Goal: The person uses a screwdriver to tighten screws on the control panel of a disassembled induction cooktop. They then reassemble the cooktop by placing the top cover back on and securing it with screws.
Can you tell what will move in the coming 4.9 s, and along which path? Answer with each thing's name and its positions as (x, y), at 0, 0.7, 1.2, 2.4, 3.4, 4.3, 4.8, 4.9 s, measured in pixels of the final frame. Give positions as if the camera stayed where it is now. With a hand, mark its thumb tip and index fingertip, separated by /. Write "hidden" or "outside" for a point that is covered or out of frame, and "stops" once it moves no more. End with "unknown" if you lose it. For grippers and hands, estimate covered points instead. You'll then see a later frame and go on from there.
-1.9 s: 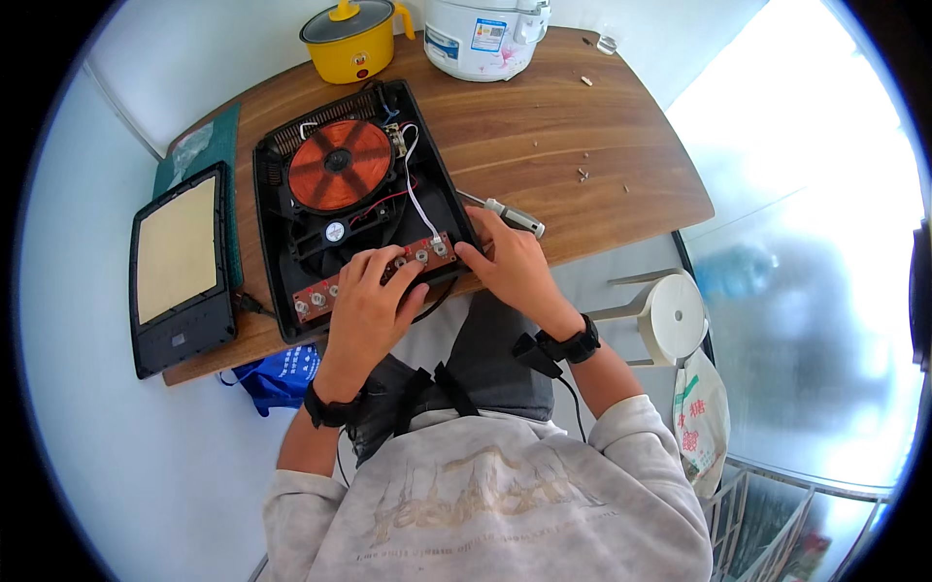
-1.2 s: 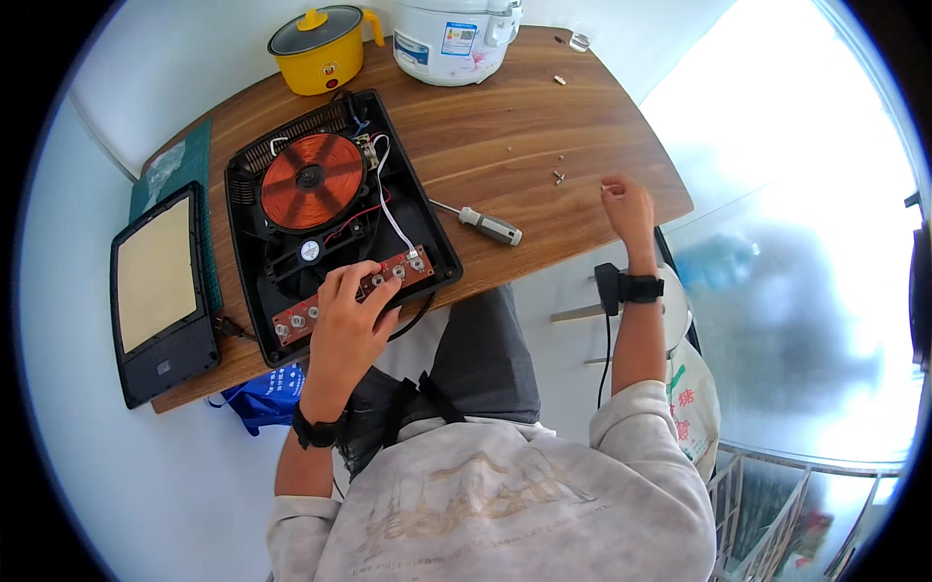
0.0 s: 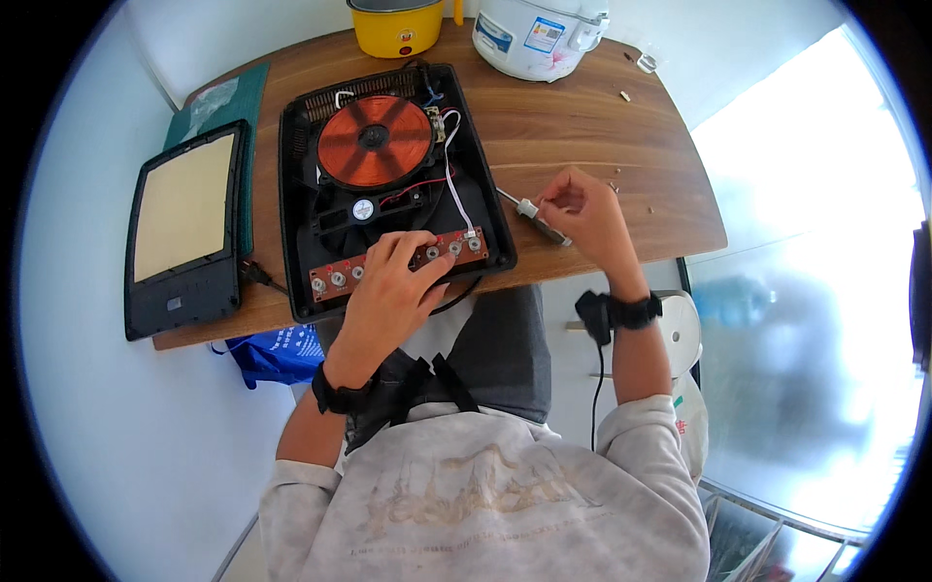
small metal screw: (537, 202) (506, 247) (489, 251) stops
right hand: (541, 203)/(544, 199) (512, 247)/(512, 240) (497, 256)/(498, 249) stops

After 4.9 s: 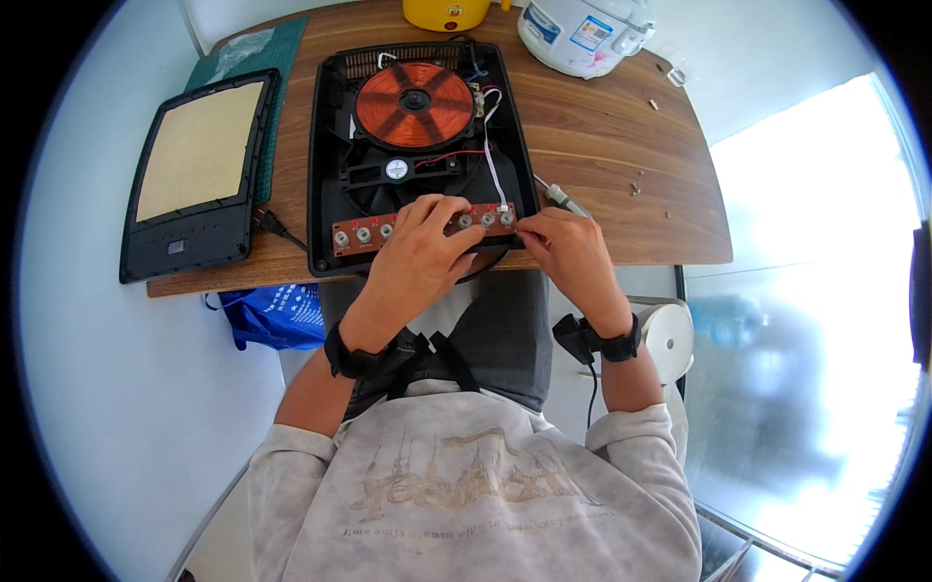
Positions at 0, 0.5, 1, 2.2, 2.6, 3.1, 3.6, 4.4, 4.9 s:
grey-handled screwdriver: (562, 199) (562, 199) (562, 199) (620, 259) (613, 260) (613, 261) (602, 249) (584, 221) (572, 200)
left hand: (464, 258)/(477, 234) (487, 256)/(495, 220) (480, 254)/(512, 227) stops
right hand: (525, 237)/(521, 228) (525, 233)/(523, 222) (578, 211)/(590, 194) (631, 278)/(639, 257) (625, 282)/(632, 261) (628, 285)/(634, 264) (621, 271)/(619, 240) (611, 230)/(602, 190) (579, 199)/(588, 167)

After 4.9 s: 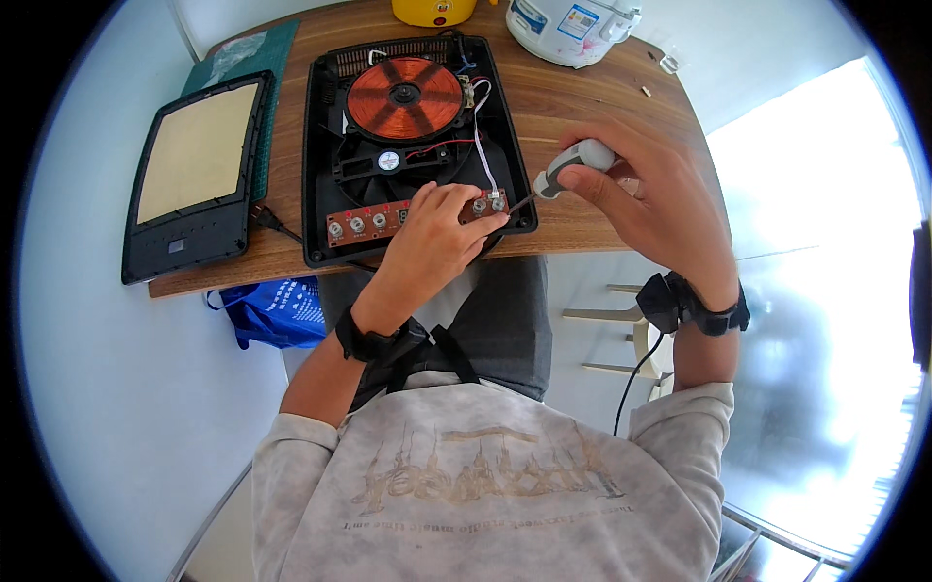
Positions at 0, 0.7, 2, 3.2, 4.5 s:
grey-handled screwdriver: (556, 178) (554, 168) (554, 164) (535, 159) (546, 174)
right hand: (565, 178)/(572, 147) (575, 172)/(560, 125) (550, 166)/(568, 130) (537, 157)/(535, 103) (569, 174)/(554, 130)

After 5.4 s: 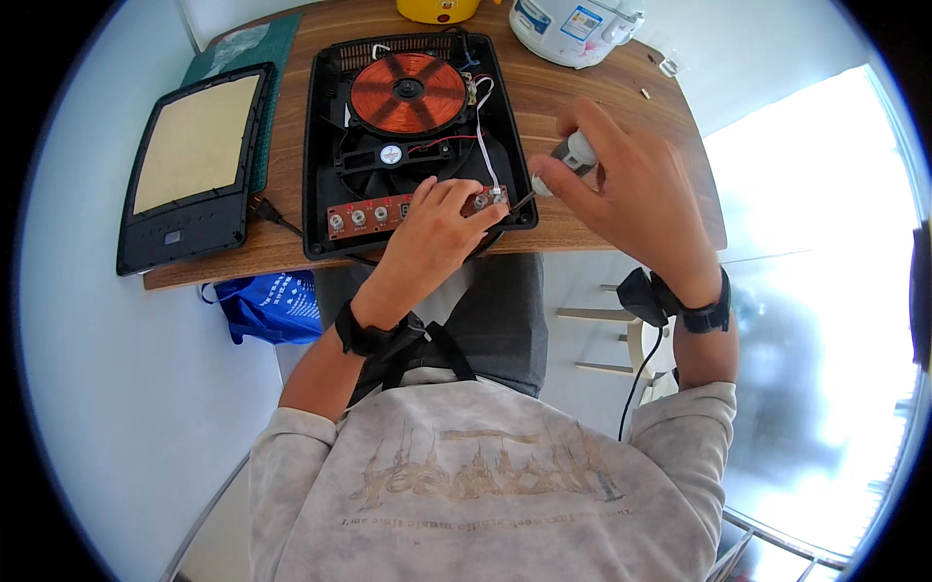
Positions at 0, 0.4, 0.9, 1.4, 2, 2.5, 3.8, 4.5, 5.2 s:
grey-handled screwdriver: (552, 175) (600, 187) (591, 182) (589, 179) (572, 162) (569, 179) (573, 166) (565, 158) (560, 173)
right hand: (544, 156)/(579, 145) (616, 171)/(626, 162) (608, 173)/(616, 160) (606, 169)/(613, 155) (606, 158)/(590, 127) (563, 168)/(601, 144) (603, 172)/(592, 155) (600, 155)/(580, 146) (580, 174)/(568, 159)

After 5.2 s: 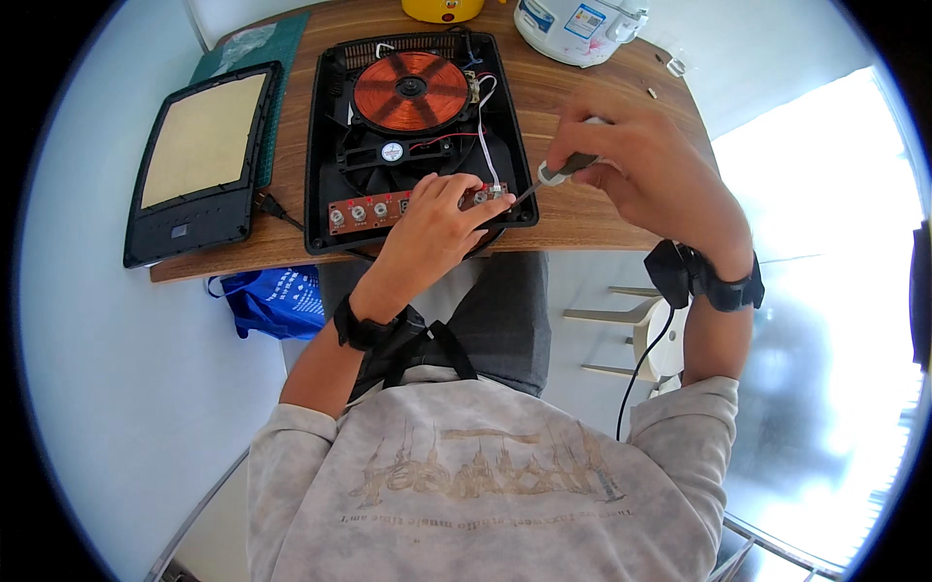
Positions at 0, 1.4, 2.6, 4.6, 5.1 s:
grey-handled screwdriver: (558, 169) (577, 167) (556, 175) (563, 161) (572, 169)
right hand: (578, 169)/(564, 154) (599, 169)/(590, 146) (525, 189)/(562, 149) (579, 158)/(585, 115) (558, 159)/(611, 131)

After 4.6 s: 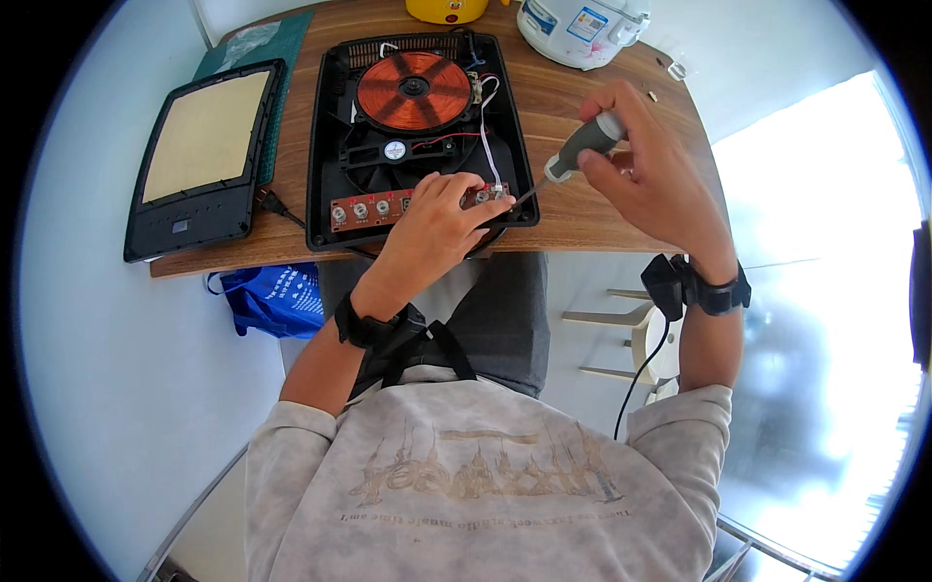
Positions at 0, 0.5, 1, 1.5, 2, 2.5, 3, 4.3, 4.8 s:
right hand: (580, 158)/(587, 116) (560, 160)/(613, 132) (574, 166)/(598, 135) (588, 174)/(595, 132) (588, 166)/(592, 128) (587, 163)/(590, 122) (590, 156)/(595, 120) (597, 157)/(603, 125) (595, 160)/(601, 125)

